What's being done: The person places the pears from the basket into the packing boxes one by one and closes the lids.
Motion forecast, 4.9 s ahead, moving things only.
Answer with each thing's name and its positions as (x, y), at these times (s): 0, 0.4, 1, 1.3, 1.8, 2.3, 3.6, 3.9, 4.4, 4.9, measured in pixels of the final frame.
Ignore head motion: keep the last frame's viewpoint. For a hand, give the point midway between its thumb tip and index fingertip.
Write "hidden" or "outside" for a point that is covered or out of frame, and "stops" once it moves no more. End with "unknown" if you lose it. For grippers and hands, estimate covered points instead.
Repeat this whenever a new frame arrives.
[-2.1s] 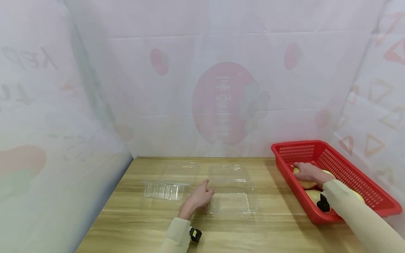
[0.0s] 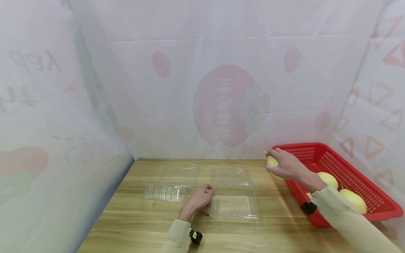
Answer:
yellow pear: hidden (269, 169) (257, 179) (254, 184) (245, 191) (242, 198) stops

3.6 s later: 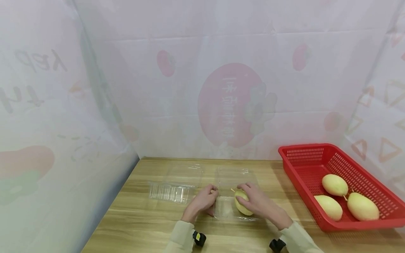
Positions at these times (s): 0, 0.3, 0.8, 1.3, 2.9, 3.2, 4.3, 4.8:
right hand: (231, 192) (236, 189) (253, 178) (273, 172) (309, 185) (310, 193) unknown

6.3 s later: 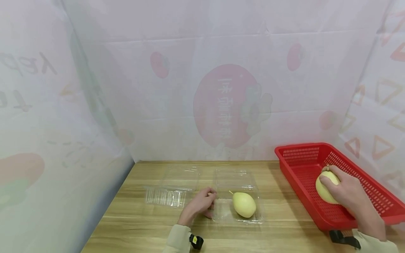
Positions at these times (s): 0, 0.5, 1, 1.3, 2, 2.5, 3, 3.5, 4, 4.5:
yellow pear: (329, 188) (313, 187) (290, 182) (277, 183) (244, 199) (232, 204) (228, 208) stops
right hand: (314, 174) (299, 173) (278, 173) (262, 176) (230, 191) (217, 203) (215, 205) (217, 199) (226, 196) (234, 190)

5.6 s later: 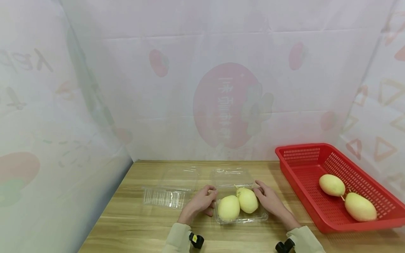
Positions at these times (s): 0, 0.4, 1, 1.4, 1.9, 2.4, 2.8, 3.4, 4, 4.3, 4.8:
right hand: (249, 183) (249, 184) (249, 183) (249, 182) (250, 183) (252, 183) (254, 180) (256, 179) (253, 184) (253, 185) (253, 190)

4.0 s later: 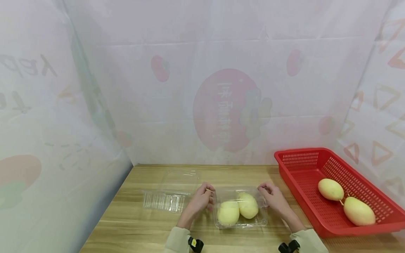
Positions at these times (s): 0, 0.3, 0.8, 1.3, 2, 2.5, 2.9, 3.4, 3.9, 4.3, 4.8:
yellow pear: (247, 206) (247, 206) (247, 206) (247, 206) (247, 206) (247, 206) (247, 206) (247, 206) (245, 205) (245, 203) (244, 197)
yellow pear: (228, 214) (228, 214) (228, 214) (228, 214) (228, 214) (228, 214) (228, 214) (228, 214) (225, 211) (226, 210) (226, 203)
clear plastic clamshell box: (239, 208) (239, 208) (240, 209) (239, 208) (237, 208) (236, 208) (236, 208) (236, 208) (236, 207) (236, 205) (236, 199)
left hand: (207, 191) (208, 190) (208, 198) (210, 207) (209, 208) (208, 208) (209, 208) (209, 209) (208, 209) (208, 208) (209, 200)
right hand: (253, 188) (252, 189) (252, 194) (254, 201) (254, 209) (253, 212) (253, 213) (254, 213) (253, 212) (253, 210) (252, 203)

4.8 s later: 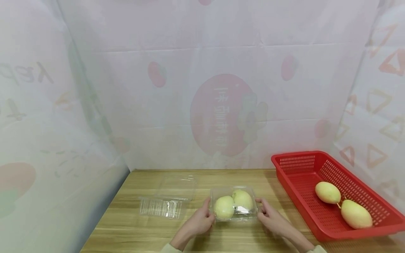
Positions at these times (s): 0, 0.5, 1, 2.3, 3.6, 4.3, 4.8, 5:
yellow pear: (242, 201) (243, 194) (242, 188) (241, 173) stops
yellow pear: (224, 208) (224, 200) (225, 194) (226, 176) stops
clear plastic clamshell box: (234, 204) (233, 197) (234, 190) (233, 174) stops
left hand: (207, 205) (208, 197) (209, 191) (210, 174) (195, 164) (173, 164) (160, 170) (154, 173)
right hand: (250, 207) (249, 200) (248, 194) (245, 174) (228, 182) (201, 186) (186, 192) (184, 193)

